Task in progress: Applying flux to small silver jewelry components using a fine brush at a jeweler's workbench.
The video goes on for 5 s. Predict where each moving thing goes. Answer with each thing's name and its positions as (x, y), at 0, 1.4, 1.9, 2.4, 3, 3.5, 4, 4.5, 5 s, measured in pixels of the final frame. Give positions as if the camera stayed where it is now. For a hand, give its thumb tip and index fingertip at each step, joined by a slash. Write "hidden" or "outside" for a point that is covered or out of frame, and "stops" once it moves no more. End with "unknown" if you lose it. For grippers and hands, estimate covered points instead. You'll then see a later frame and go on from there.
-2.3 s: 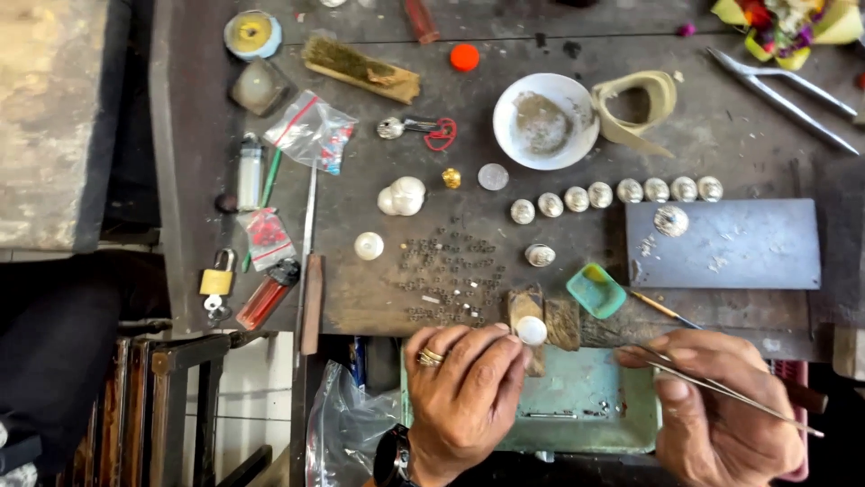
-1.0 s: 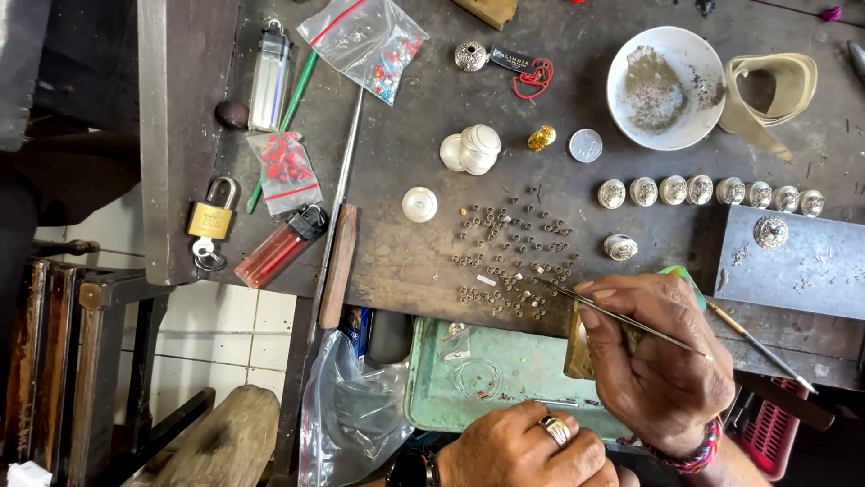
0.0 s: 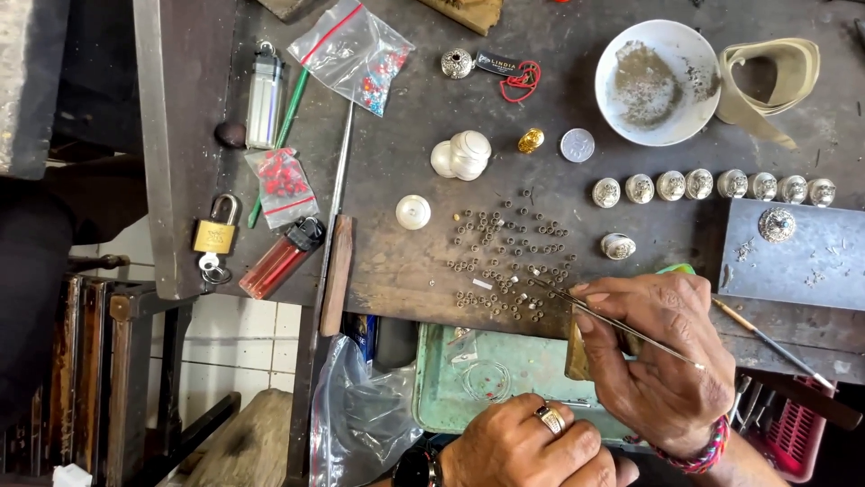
long metal tweezers: (619, 325) (800, 367) (790, 360) (803, 375) (723, 413) (718, 413) (726, 409) (727, 391) (725, 392)
left hand: (637, 464)/(584, 461) (632, 412)/(599, 415) (628, 407)/(599, 410) (634, 402)/(601, 409) (615, 391)/(593, 404) (614, 389)/(592, 400) (616, 392)/(588, 401) (618, 385)/(588, 394) (618, 385)/(588, 395)
right hand: (587, 308)/(597, 308) (761, 332)/(782, 334) (748, 331)/(774, 332) (755, 337)/(779, 341) (677, 381)/(686, 382) (672, 382)/(679, 382) (677, 383)/(688, 380) (675, 372)/(691, 370) (677, 375)/(689, 371)

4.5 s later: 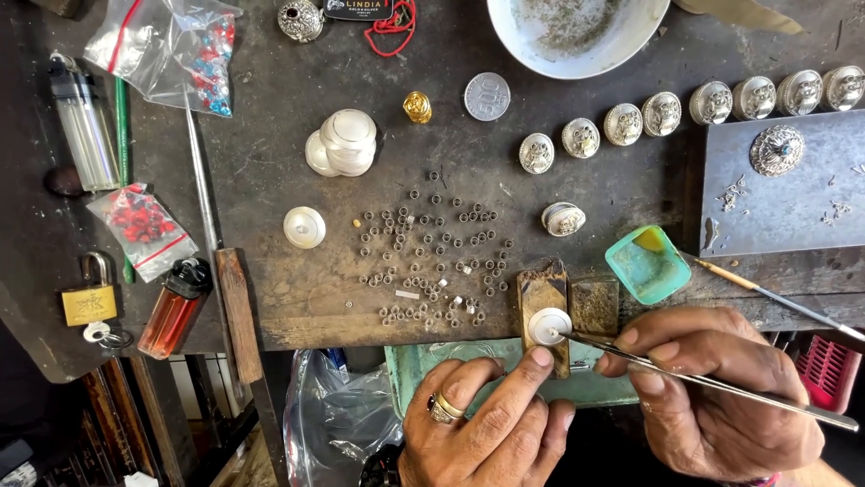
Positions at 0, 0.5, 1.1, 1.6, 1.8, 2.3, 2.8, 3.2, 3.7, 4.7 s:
long metal tweezers: (710, 383) (708, 384) (713, 374) (702, 371) (700, 369) (690, 376) (687, 379) (688, 380) (688, 380) (745, 353)
right hand: (645, 362)/(664, 357) (647, 365)/(662, 359) (646, 349)/(674, 346) (647, 351)/(662, 344) (645, 352)/(657, 344) (649, 364)/(660, 358) (641, 371)/(654, 359) (640, 369)/(653, 359) (640, 372)/(654, 361) (680, 345)/(707, 329)

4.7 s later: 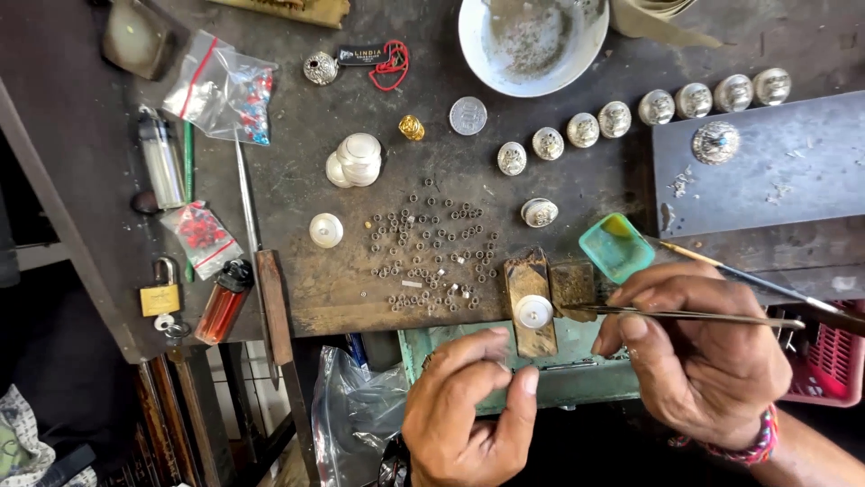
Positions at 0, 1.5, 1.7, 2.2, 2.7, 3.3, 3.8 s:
long metal tweezers: (687, 315) (663, 320) (660, 325) (657, 331) (662, 333) (641, 317) (637, 317)
small silver domed disc: (534, 311) (534, 311) (530, 317) (528, 319) (525, 323) (310, 280) (316, 266)
left hand: (530, 369)/(508, 376) (529, 363)/(506, 364) (532, 357)/(500, 360) (545, 347)/(493, 352) (539, 348)/(488, 357) (309, 312)/(262, 316) (312, 303)/(250, 277)
right hand: (634, 313)/(655, 298) (612, 329)/(632, 309) (608, 333)/(628, 313) (605, 342)/(618, 317) (613, 343)/(622, 323) (621, 317)/(634, 298) (622, 314)/(634, 302)

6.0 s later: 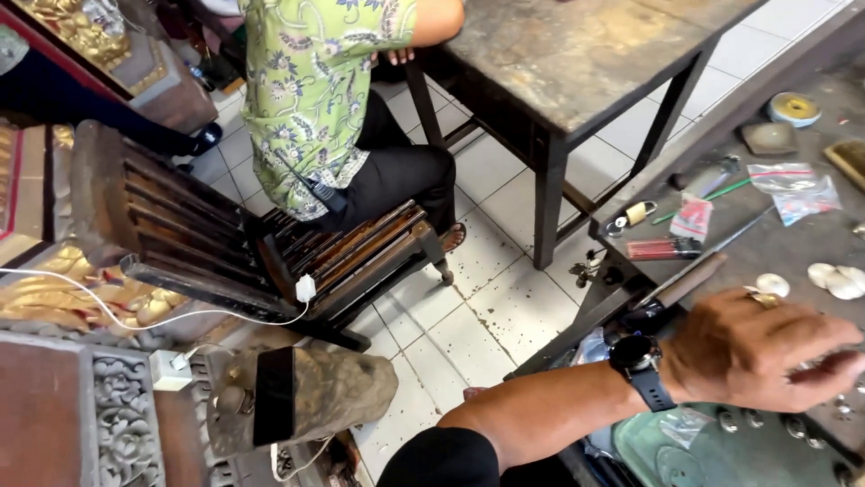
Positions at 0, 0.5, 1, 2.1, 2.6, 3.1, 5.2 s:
left hand: (858, 354)/(853, 336) outside outside unknown

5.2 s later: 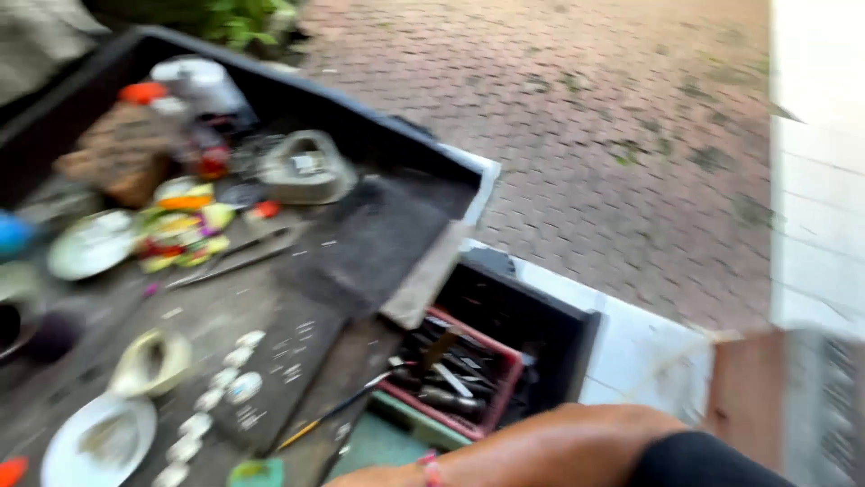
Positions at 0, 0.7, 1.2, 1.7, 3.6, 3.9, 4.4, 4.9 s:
long metal tweezers: hidden (605, 128) (482, 231) (354, 338) hidden hidden outside outside

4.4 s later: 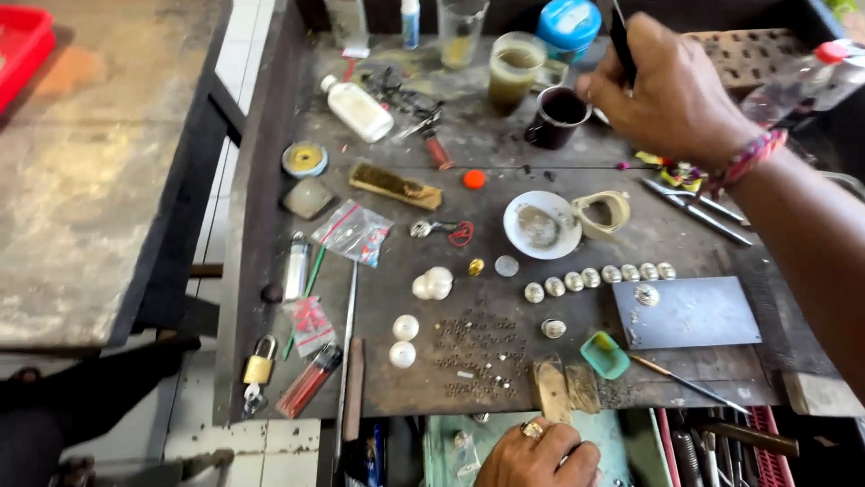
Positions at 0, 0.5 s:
long metal tweezers: (622, 43) (580, 35)
left hand: (580, 453)/(575, 473) (546, 430)/(570, 458)
right hand: (586, 84)/(617, 79) (552, 72)/(575, 63)

